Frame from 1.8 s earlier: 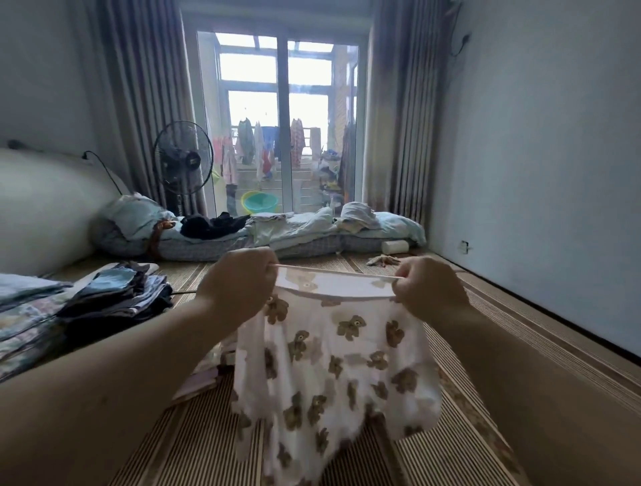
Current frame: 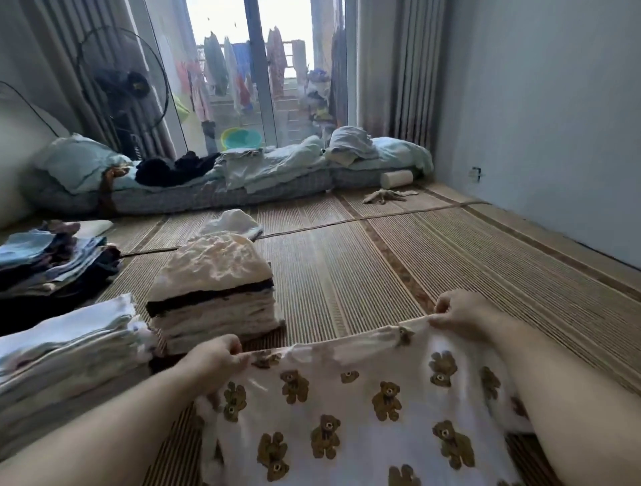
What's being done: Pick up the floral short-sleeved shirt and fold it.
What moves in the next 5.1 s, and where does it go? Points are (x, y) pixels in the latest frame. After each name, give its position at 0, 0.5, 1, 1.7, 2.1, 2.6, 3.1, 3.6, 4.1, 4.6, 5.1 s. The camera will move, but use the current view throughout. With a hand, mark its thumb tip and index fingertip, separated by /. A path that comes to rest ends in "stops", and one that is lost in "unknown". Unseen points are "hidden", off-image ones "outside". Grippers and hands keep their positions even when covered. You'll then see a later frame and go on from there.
white bear-print short-sleeved shirt: (356, 426) (363, 440) (366, 440) (370, 443) (370, 410) (374, 457) (353, 440) (384, 481) (385, 467) (383, 408) (377, 405)
left hand: (251, 353)/(242, 363) (246, 384)/(238, 384) (251, 348)/(251, 361) (285, 355)/(283, 358) (278, 303)/(278, 277) (241, 462)/(275, 468) outside outside outside (345, 348)/(335, 337) (339, 366)/(340, 386)
right hand: (424, 316)/(432, 316) (453, 352)/(471, 350) (450, 322)/(448, 320) (410, 325)/(419, 324) (439, 283)/(441, 264) (512, 467)/(490, 459) (405, 391)/(417, 351) outside outside (433, 351)/(437, 366) (411, 372)/(423, 369)

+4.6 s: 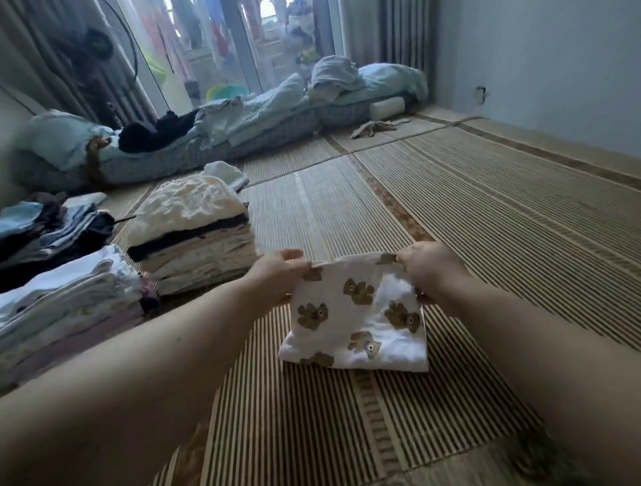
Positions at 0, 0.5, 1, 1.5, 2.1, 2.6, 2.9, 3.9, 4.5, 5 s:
white bear-print short-sleeved shirt: (356, 315) (352, 315) (346, 311) (34, 271) (56, 289) stops
stack of folded clothes topped with peach shorts: (192, 233) (192, 233) (192, 233) (192, 233) (192, 233) (192, 233) (192, 233) (192, 233) (187, 220) (201, 236)
left hand: (313, 264)/(308, 258) (313, 283)/(316, 301) (305, 304)/(299, 269) outside (13, 300)/(5, 292) outside (39, 383)/(16, 301) (114, 136)/(116, 139) (142, 183)/(137, 220) (175, 208)/(182, 237)
right hand: (400, 257)/(401, 267) (381, 280)/(393, 276) (359, 287)/(352, 248) (91, 224)/(69, 201) (70, 252)/(79, 243) outside (52, 385)/(37, 290) (132, 57)/(167, 62) (199, 184)/(236, 206) (207, 205)/(244, 217)

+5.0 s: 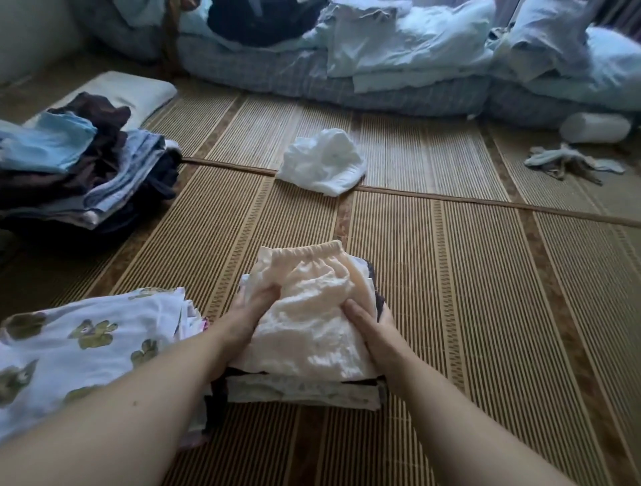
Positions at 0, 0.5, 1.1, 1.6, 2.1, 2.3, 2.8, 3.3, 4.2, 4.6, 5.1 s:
white bear-print short-sleeved shirt: (85, 349) (85, 349) (85, 349) (85, 349) (85, 349) (85, 349) (85, 349) (85, 349) (109, 370) (119, 381) outside
stack of folded clothes topped with peach shorts: (306, 323) (358, 365) outside outside outside outside stops
stack of folded light-colored shirts: (190, 326) (190, 326) (190, 326) (190, 326) (190, 326) (190, 326) (190, 326) (190, 326) (101, 462) (111, 479) hidden
left hand: (286, 281)/(273, 289) (334, 346)/(331, 330) outside outside outside unknown
right hand: (339, 309)/(364, 292) (418, 355)/(409, 328) unknown

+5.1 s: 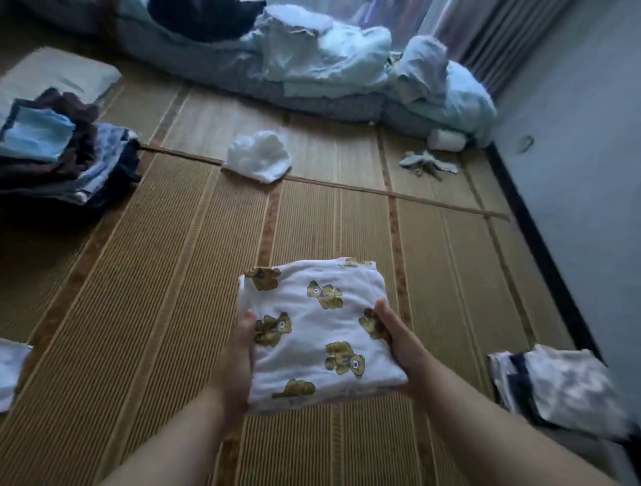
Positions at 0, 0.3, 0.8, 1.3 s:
white bear-print short-sleeved shirt: (319, 331) (569, 436) outside outside
stack of folded light-colored shirts: (325, 403) outside outside outside
left hand: (255, 307)/(295, 313) (532, 402)/(519, 395) outside/(633, 482) (580, 485)/(532, 437)
right hand: (365, 297)/(333, 308) outside/(566, 410) outside outside/(590, 472)

